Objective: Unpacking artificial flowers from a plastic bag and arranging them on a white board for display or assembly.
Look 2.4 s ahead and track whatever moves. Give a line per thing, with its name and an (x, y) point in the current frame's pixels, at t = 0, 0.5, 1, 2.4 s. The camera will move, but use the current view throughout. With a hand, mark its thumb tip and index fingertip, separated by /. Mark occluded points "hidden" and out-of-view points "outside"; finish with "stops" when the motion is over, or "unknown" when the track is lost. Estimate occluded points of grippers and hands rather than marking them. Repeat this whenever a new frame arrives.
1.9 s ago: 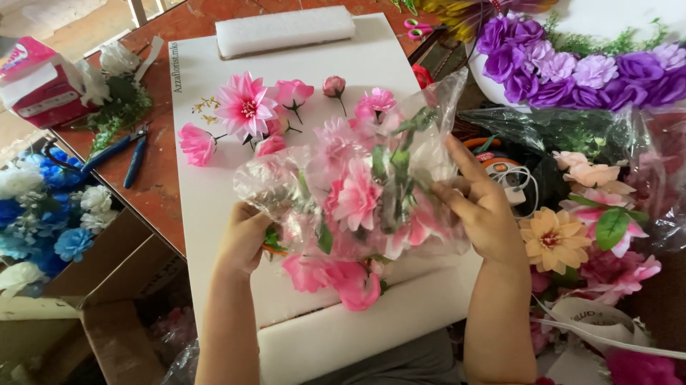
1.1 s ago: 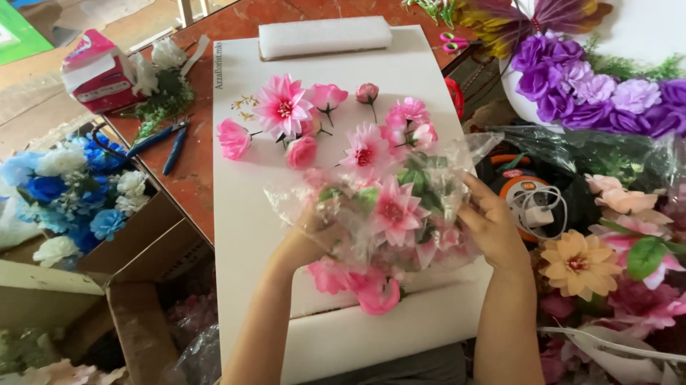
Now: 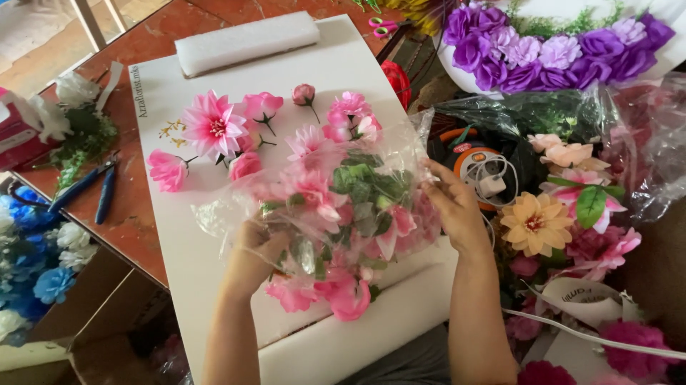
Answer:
left hand: (290, 236)/(297, 222) (314, 216)/(331, 200) (317, 241)/(316, 250) (289, 225)/(297, 216)
right hand: (424, 185)/(423, 161) (408, 191)/(404, 169) (408, 186)/(406, 162) (419, 205)/(420, 174)

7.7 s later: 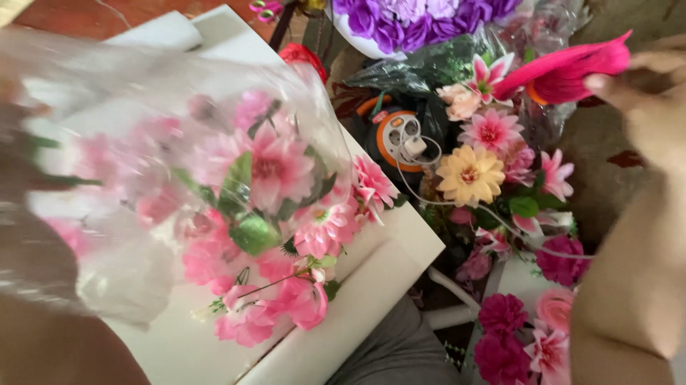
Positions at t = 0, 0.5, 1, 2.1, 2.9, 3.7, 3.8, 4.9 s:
clear plastic bag of flowers: hidden hidden hidden (108, 313) (94, 371) outside outside (56, 328)
red anthurium flower: (568, 73) (316, 117) (253, 153) (233, 233) (208, 253) stops
small packet of green and orange flower parts: hidden hidden hidden (37, 321) outside outside outside (136, 374)
right hand: (589, 75)/(601, 66) (335, 117)/(342, 113) (276, 146)/(267, 136) (221, 250)/(214, 240) (248, 245)/(235, 247) (234, 268)/(220, 263) (232, 267)/(221, 260) (339, 264)/(320, 184)

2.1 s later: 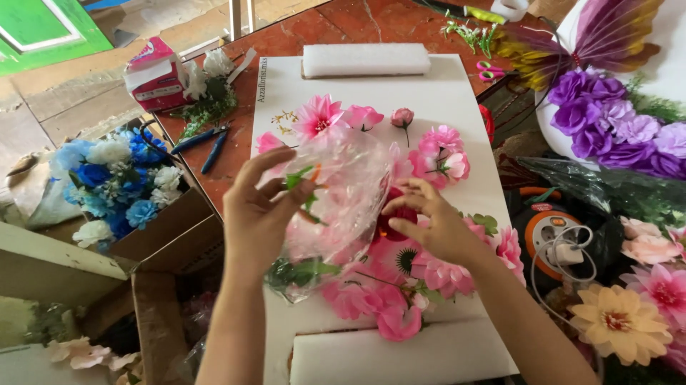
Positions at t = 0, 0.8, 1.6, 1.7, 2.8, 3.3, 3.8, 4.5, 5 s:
clear plastic bag of flowers: (327, 214) (257, 246) (223, 153) (231, 150) (252, 203) (252, 215) (262, 187) (264, 117) (257, 128)
red anthurium flower: (397, 217) (370, 219) (370, 219) (370, 219) (370, 219) (370, 219) (364, 173) (356, 94) (353, 106)
small packet of green and orange flower parts: (302, 190) (272, 279) (201, 208) (215, 219) (272, 266) (285, 282) (311, 234) (311, 161) (294, 224)
large pink and white dahlia: (320, 121) (320, 121) (320, 121) (320, 121) (320, 121) (320, 121) (326, 114) (311, 55) (312, 64)
pink rose with thin stem: (269, 144) (269, 144) (269, 144) (269, 144) (269, 144) (269, 144) (270, 126) (257, 83) (257, 88)
pale pink dahlia: (389, 168) (389, 168) (389, 168) (389, 168) (389, 168) (389, 168) (381, 136) (377, 72) (377, 80)
pink orchid sprig: (372, 304) (372, 304) (372, 304) (372, 304) (372, 304) (372, 304) (364, 258) (368, 160) (371, 175)
pink daisy with green centre: (448, 269) (448, 269) (448, 269) (448, 269) (448, 269) (424, 243) (408, 200) (404, 108) (415, 118)
pink and white blossom cluster: (441, 155) (441, 155) (441, 155) (441, 155) (441, 155) (441, 155) (444, 148) (438, 80) (439, 85)
left hand: (308, 187)/(291, 153) (280, 268)/(268, 246) (196, 196)/(172, 161) (163, 185)/(113, 152) (281, 266)/(273, 210) (295, 284)/(290, 235) (313, 241)/(310, 195) (320, 162)/(306, 125) (293, 223)/(270, 182)
right hand: (388, 223)/(383, 213) (412, 232)/(399, 228) (407, 241)/(395, 231) (403, 239)/(392, 229) (450, 299)/(472, 225) (428, 312)/(426, 228) (385, 266)/(406, 192) (392, 165)/(410, 105) (506, 251)/(514, 228)

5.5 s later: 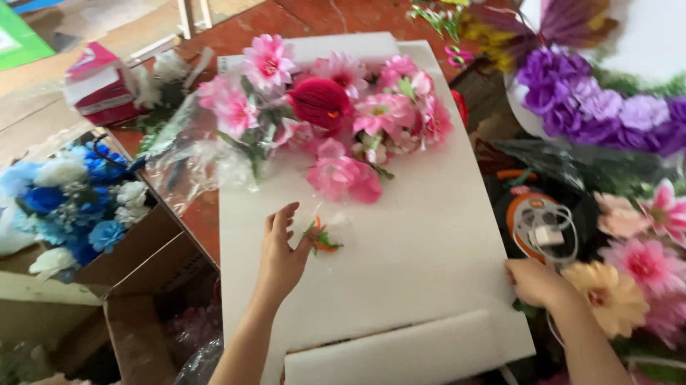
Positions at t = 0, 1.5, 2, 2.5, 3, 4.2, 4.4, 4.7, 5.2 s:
clear plastic bag of flowers: (214, 134) (127, 237) (381, 203) outside outside stops
small packet of green and orange flower parts: (320, 236) (320, 236) (320, 236) (320, 236) (320, 236) (319, 234) (323, 229) (321, 209) (309, 171)
left hand: (314, 229)/(296, 204) (145, 264)/(134, 248) (379, 285)/(363, 245) (290, 285)/(284, 263) (282, 283)/(279, 268) (314, 229)/(314, 214) (316, 226)/(314, 211) (317, 212)/(308, 196) (303, 178)/(292, 156)
right hand: (531, 283)/(513, 284) (346, 262)/(345, 213) (377, 282)/(362, 260) outside/(450, 2) (437, 110)/(435, 106) (336, 222)/(343, 205) (338, 219)/(342, 201) (332, 196)/(333, 177) (321, 152)/(322, 142)

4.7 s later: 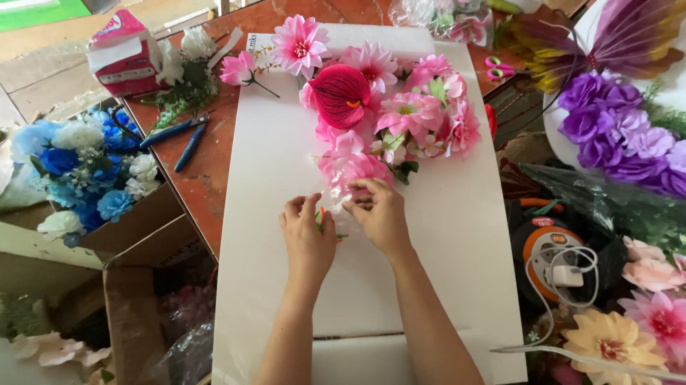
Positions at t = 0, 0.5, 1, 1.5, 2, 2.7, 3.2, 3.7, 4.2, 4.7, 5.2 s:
red anthurium flower: (341, 96) (341, 96) (341, 96) (341, 96) (341, 96) (346, 49) (318, 60) (318, 124) (291, 152) (244, 133) (246, 134)
small packet of green and orange flower parts: (330, 217) (324, 175) (339, 149) (334, 164) (331, 163) (341, 166) stops
pink rose with thin stem: (237, 70) (237, 70) (237, 70) (237, 70) (238, 33) (267, 69) stops
left hand: (326, 218)/(319, 200) (316, 181)/(309, 156) (324, 159)/(326, 151) (299, 148)/(283, 121) (267, 83)/(260, 53) (328, 69)/(321, 30) (295, 77)/(294, 79) (290, 149)/(300, 135) (325, 154)/(330, 153) (293, 148)/(302, 151) (294, 151)/(304, 151)
right hand: (344, 205)/(348, 185) (339, 156)/(342, 146) (342, 135)/(343, 131) (355, 141)/(354, 138) (353, 138)/(353, 133) (358, 139)/(356, 132) (377, 124)/(382, 121) (366, 145)/(362, 140) (347, 161)/(342, 154) (330, 178)/(324, 177) (323, 181)/(316, 179)

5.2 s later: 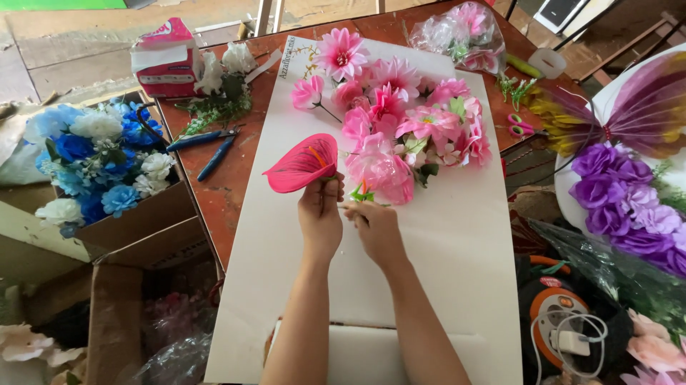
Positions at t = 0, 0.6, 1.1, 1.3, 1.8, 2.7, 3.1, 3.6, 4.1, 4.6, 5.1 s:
red anthurium flower: (303, 164) (354, 172) (378, 176) (393, 174) (397, 174) (397, 180) (396, 181) (422, 180) (403, 176) (386, 186) (379, 184)
left hand: (332, 180)/(342, 181) (346, 204)/(357, 199) (366, 204)/(372, 200) (373, 201)/(374, 201) (365, 196)/(367, 192) (387, 208)/(385, 200) (385, 210)/(381, 209) (362, 204)/(368, 207) (346, 208)/(358, 202) (354, 191)/(357, 188) (362, 200)/(362, 202)
right hand: (350, 211)/(343, 209) (408, 187)/(391, 175) (390, 193)/(396, 181) (399, 193)/(401, 189) (394, 195)/(405, 190) (390, 202)/(406, 191) (390, 204)/(406, 192) (411, 196)/(430, 189) (398, 196)/(412, 189) (382, 200)/(403, 188) (379, 198)/(393, 187)

